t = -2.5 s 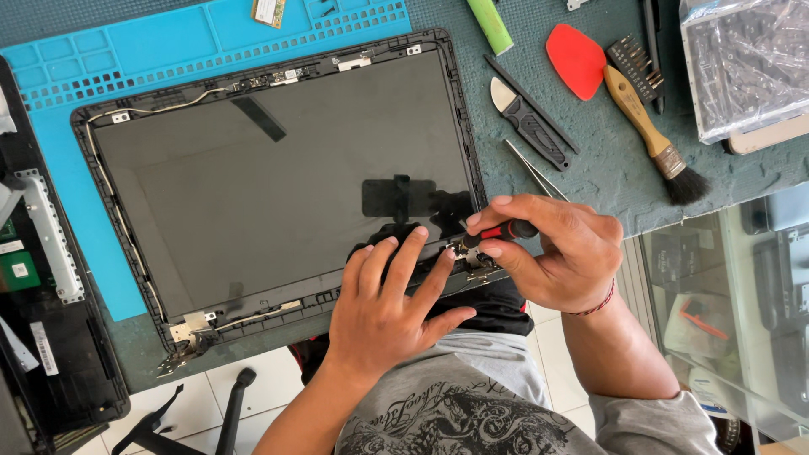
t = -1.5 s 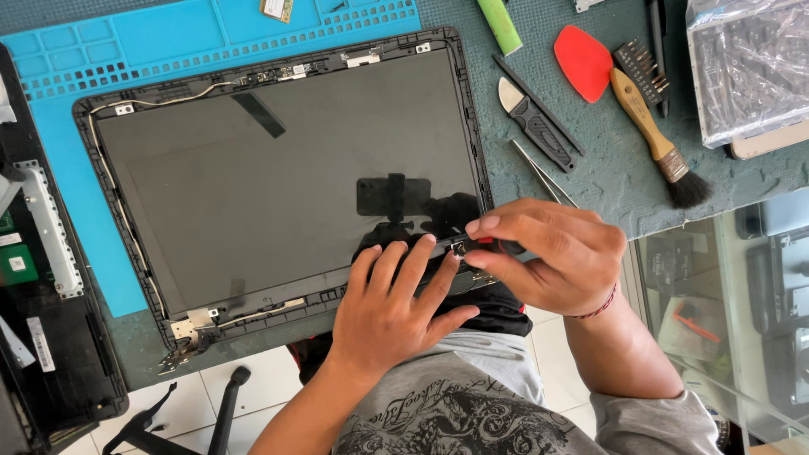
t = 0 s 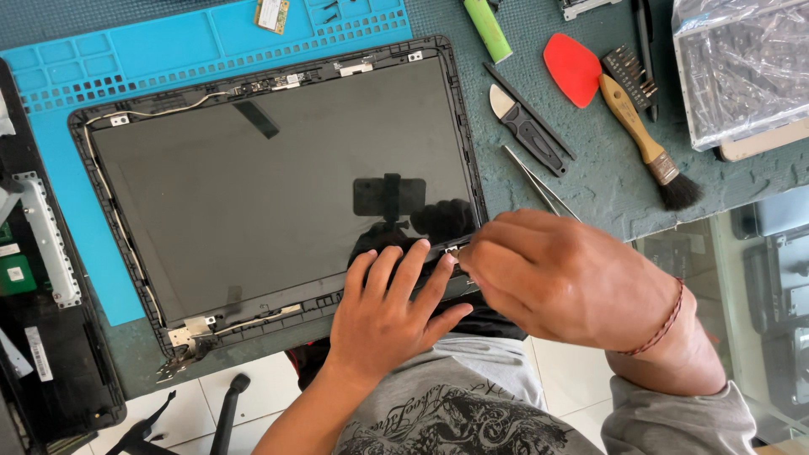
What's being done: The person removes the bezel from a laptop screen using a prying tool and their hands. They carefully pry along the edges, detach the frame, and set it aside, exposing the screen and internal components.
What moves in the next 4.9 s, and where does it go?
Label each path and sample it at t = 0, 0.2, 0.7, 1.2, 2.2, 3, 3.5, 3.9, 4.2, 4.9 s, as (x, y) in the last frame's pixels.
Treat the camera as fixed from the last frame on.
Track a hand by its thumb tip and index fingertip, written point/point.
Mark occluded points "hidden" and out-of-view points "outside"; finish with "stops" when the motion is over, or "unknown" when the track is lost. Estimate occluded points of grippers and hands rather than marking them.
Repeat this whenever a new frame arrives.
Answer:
black and red screwdriver: hidden hidden hidden hidden hidden hidden (482, 239) (478, 208) (485, 207) (487, 211)
left hand: (473, 309)/(443, 260) (473, 309)/(443, 262) (474, 312)/(444, 262) (471, 313)/(441, 261) (474, 316)/(447, 265) (475, 313)/(443, 264) (477, 320)/(444, 264) (418, 265)/(396, 234) (418, 236)/(419, 228) (415, 235)/(420, 231)
right hand: (471, 268)/(488, 272) (451, 270)/(494, 267) (469, 249)/(478, 268) (441, 281)/(467, 256) (469, 256)/(486, 246) (466, 262)/(457, 248) (480, 243)/(478, 229) (493, 181)/(509, 189) (503, 183)/(513, 183) (498, 202)/(516, 197)

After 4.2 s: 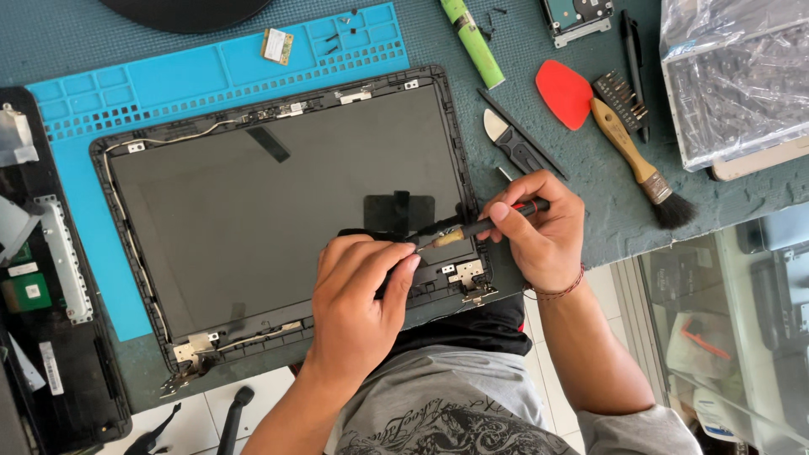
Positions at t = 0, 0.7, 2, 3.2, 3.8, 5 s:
black and red screwdriver: (479, 226) (480, 231) (491, 207) (456, 13) (439, 23) (421, 17)
left hand: (412, 256)/(413, 248) (409, 256)/(413, 252) (352, 28)/(366, 43) (433, 174)/(394, 91) (440, 165)/(396, 90) (444, 172)/(392, 89)
right hand: (496, 203)/(505, 203) (491, 223)/(508, 217) (505, 208)/(518, 202) (423, 15)/outside (406, 22)/outside (397, 27)/outside

